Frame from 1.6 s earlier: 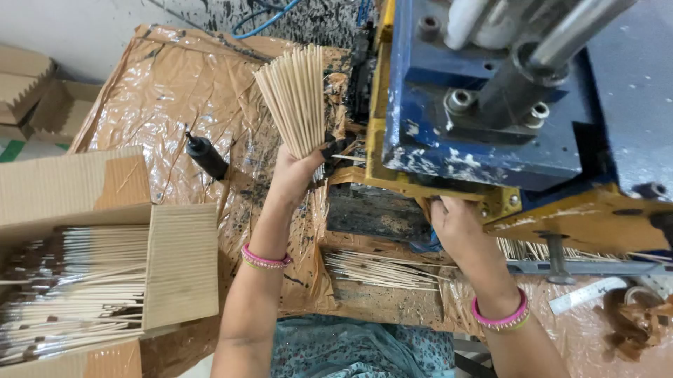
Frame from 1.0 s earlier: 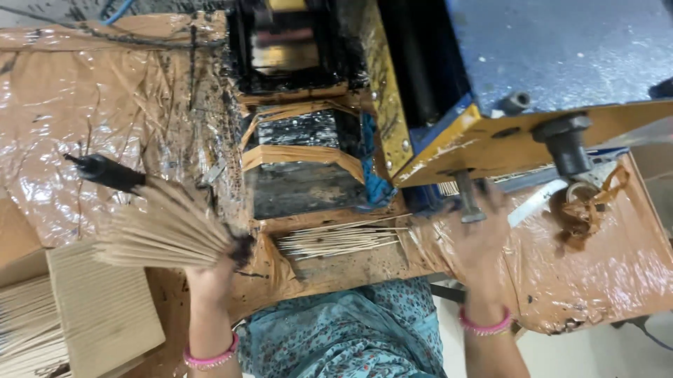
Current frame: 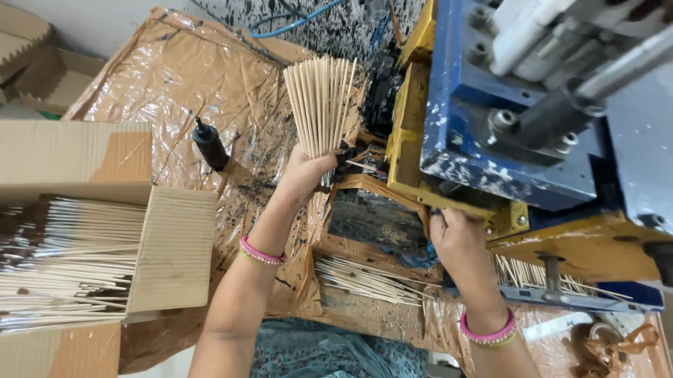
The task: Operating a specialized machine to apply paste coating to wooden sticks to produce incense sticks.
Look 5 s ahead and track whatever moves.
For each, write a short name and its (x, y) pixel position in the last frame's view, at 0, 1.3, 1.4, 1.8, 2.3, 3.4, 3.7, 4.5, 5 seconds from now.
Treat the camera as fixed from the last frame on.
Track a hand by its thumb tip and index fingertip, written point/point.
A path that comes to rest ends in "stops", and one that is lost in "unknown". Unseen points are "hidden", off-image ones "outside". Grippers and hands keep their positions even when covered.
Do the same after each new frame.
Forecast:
bundle of wooden sticks: (319, 110) (326, 103) (324, 104) (294, 142) (357, 248) (271, 158) (375, 245) (330, 108) (274, 156)
single wooden stick: hidden (388, 168) (389, 170) (404, 182) hidden hidden hidden hidden hidden
single wooden stick: hidden hidden hidden hidden (404, 269) (440, 189) hidden hidden hidden
left hand: (333, 161)/(333, 156) (334, 158)/(339, 151) (333, 160)/(342, 149) (319, 180)/(320, 172) (337, 275)/(348, 271) (304, 197)/(308, 187) (348, 281)/(363, 273) (339, 161)/(341, 154) (296, 201)/(306, 190)
right hand: (438, 215)/(434, 209) (445, 208)/(435, 185) (445, 212)/(440, 189) (461, 223)/(463, 211) (439, 281)/(441, 268) (495, 259)/(494, 250) (455, 303)/(458, 304) (441, 217)/(434, 188) (511, 272)/(517, 263)

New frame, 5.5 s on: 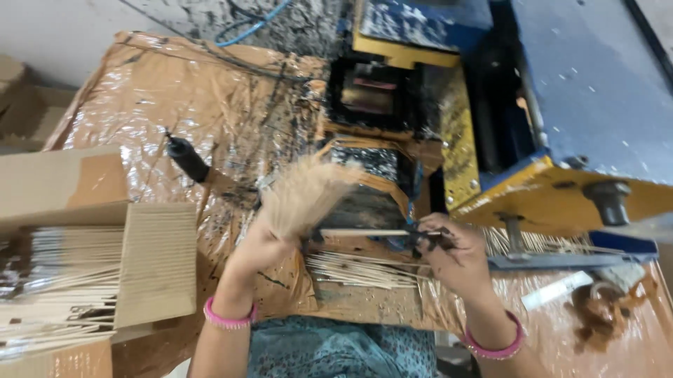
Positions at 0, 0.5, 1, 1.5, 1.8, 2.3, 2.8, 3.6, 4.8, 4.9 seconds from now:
bundle of wooden sticks: (302, 197) (280, 105) (245, 156) (340, 210) (271, 93) (283, 102) (264, 198) (279, 97) stops
single wooden stick: (365, 232) (357, 155) (419, 178) hidden hidden hidden hidden hidden hidden hidden
single wooden stick: hidden hidden hidden (385, 243) (348, 147) (351, 154) hidden hidden hidden hidden
single wooden stick: hidden hidden hidden hidden hidden hidden (328, 199) (352, 151) hidden hidden
left hand: (296, 233)/(310, 204) (301, 156)/(306, 144) (278, 191)/(282, 182) (317, 251)/(332, 235) (292, 148)/(298, 134) (303, 154)/(304, 143) (292, 228)/(296, 215) (303, 131)/(304, 129) (302, 145)/(300, 144) (304, 145)/(302, 139)
right hand: (421, 243)/(420, 228) (414, 191)/(402, 163) (475, 219)/(477, 212) (445, 247)/(445, 236) (408, 172)/(392, 156) (411, 177)/(406, 170) (494, 257)/(498, 251) (415, 176)/(401, 160) (415, 176)/(403, 150) (414, 177)/(404, 157)

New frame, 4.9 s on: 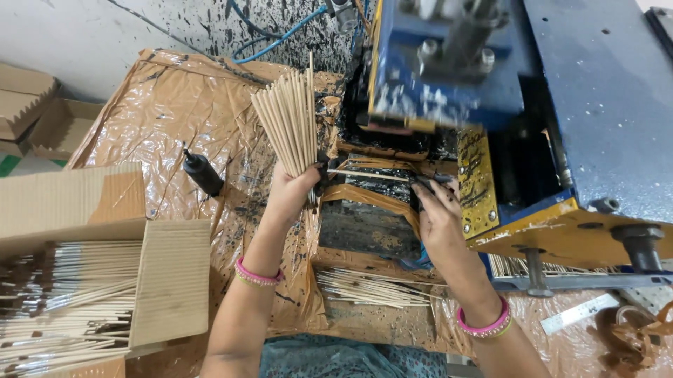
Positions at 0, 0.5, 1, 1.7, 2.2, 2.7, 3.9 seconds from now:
bundle of wooden sticks: (289, 126) (286, 136) (239, 253) (263, 123) (282, 165) (359, 282) (237, 210)
single wooden stick: (370, 175) (341, 179) hidden hidden hidden hidden hidden
single wooden stick: hidden hidden (388, 286) (352, 173) (369, 195) hidden hidden
left hand: (315, 175)/(313, 168) (315, 179)/(312, 174) (269, 270)/(265, 256) (299, 175)/(297, 153) (311, 206)/(313, 197) (326, 296)/(332, 291) (270, 243)/(268, 227)
right hand: (427, 209)/(416, 188) (428, 215)/(415, 205) (449, 300)/(446, 290) (410, 198)/(392, 183) (444, 219)/(436, 209) (430, 289)/(428, 274) (523, 279)/(526, 268)

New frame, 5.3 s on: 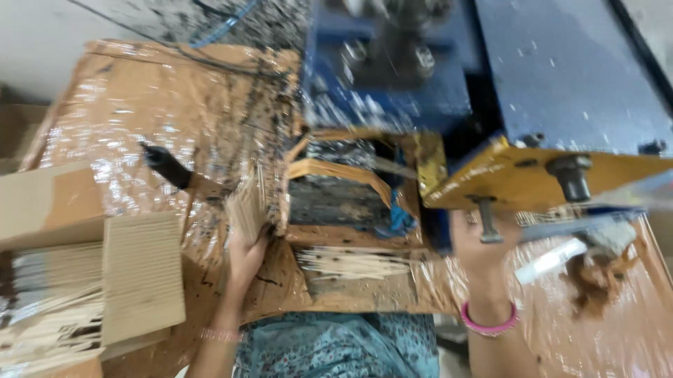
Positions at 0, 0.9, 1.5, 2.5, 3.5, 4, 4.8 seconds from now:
bundle of wooden sticks: (248, 205) (253, 100) (242, 118) (255, 96) (285, 259) (242, 99) (207, 196)
single wooden stick: hidden hidden hidden hidden (343, 240) (323, 142) hidden
left hand: (264, 230)/(259, 217) (281, 148)/(285, 137) (277, 167)/(276, 153) (284, 147)/(284, 131) (300, 278)/(308, 267) (272, 146)/(276, 137) (248, 229)/(242, 214)
right hand: (462, 206)/(464, 206) (396, 165)/(380, 149) (399, 164)/(391, 151) (396, 166)/(379, 149) (423, 262)/(418, 248) (377, 163)/(367, 143) (501, 222)/(504, 212)

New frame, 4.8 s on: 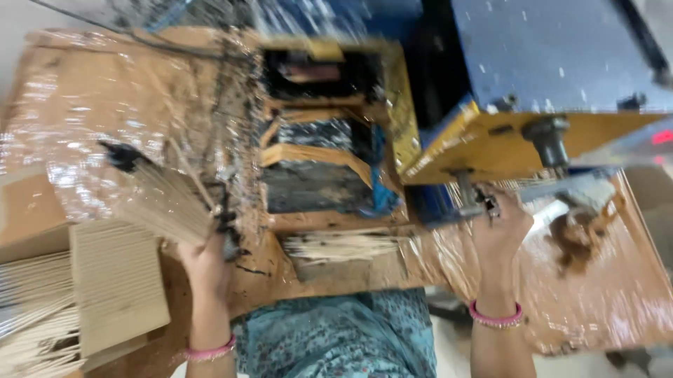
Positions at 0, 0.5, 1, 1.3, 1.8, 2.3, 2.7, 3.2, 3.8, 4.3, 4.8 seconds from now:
bundle of wooden sticks: (168, 205) (228, 170) (207, 94) (225, 122) (252, 249) (189, 94) (201, 96) (200, 228) (178, 95) (206, 91) (199, 222)
single wooden stick: (191, 174) (323, 195) (280, 135) hidden hidden hidden hidden hidden hidden hidden hidden
single wooden stick: hidden hidden hidden hidden (315, 223) (289, 135) (293, 134) hidden hidden hidden hidden
single wooden stick: hidden hidden hidden hidden hidden hidden hidden (265, 196) (284, 140) (302, 134) hidden
left hand: (219, 234)/(211, 219) (249, 215)/(256, 192) (247, 137)/(247, 129) (260, 160)/(262, 159) (269, 264)/(276, 251) (234, 138)/(236, 133) (245, 142)/(247, 131) (245, 245)/(245, 237) (228, 143)/(229, 136) (252, 138)/(252, 131) (241, 237)/(247, 231)
right hand: (476, 202)/(478, 192) (388, 191)/(383, 178) (368, 166)/(351, 134) (377, 156)/(362, 141) (405, 227)/(401, 207) (352, 151)/(335, 133) (367, 153)/(358, 140) (463, 208)/(470, 189) (354, 151)/(336, 141) (363, 146)/(355, 136) (442, 218)/(457, 198)

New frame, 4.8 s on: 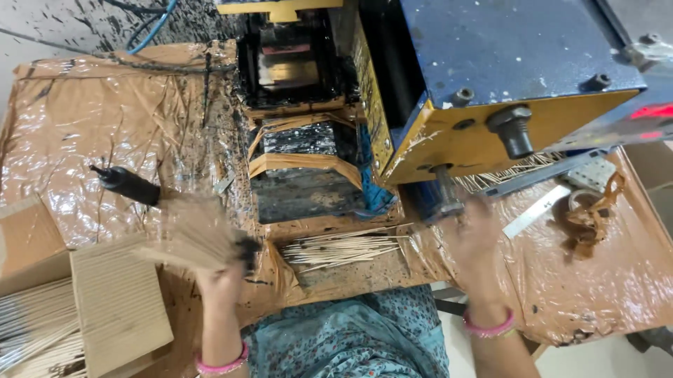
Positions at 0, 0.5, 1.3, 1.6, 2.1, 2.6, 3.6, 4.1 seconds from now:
bundle of wooden sticks: (195, 237) (170, 119) (209, 202) (210, 272) (171, 110) (176, 109) (140, 122) (182, 103)
single wooden stick: hidden (286, 156) (352, 153) hidden hidden hidden hidden hidden
single wooden stick: hidden hidden hidden (268, 206) (280, 143) (282, 140) hidden hidden
single wooden stick: hidden hidden hidden hidden hidden hidden (260, 150) (280, 138)
left hand: (239, 248)/(244, 242) (214, 159)/(213, 152) (234, 221)/(230, 212) (253, 262)/(256, 252) (218, 152)/(221, 143) (223, 145)/(224, 139) (196, 156)/(199, 149) (227, 142)/(229, 133)
right hand: (443, 213)/(458, 191) (345, 164)/(330, 153) (419, 181)/(421, 171) (418, 221)/(425, 203) (345, 154)/(327, 147) (352, 149)/(334, 130) (333, 160)/(314, 151) (345, 149)/(327, 132)

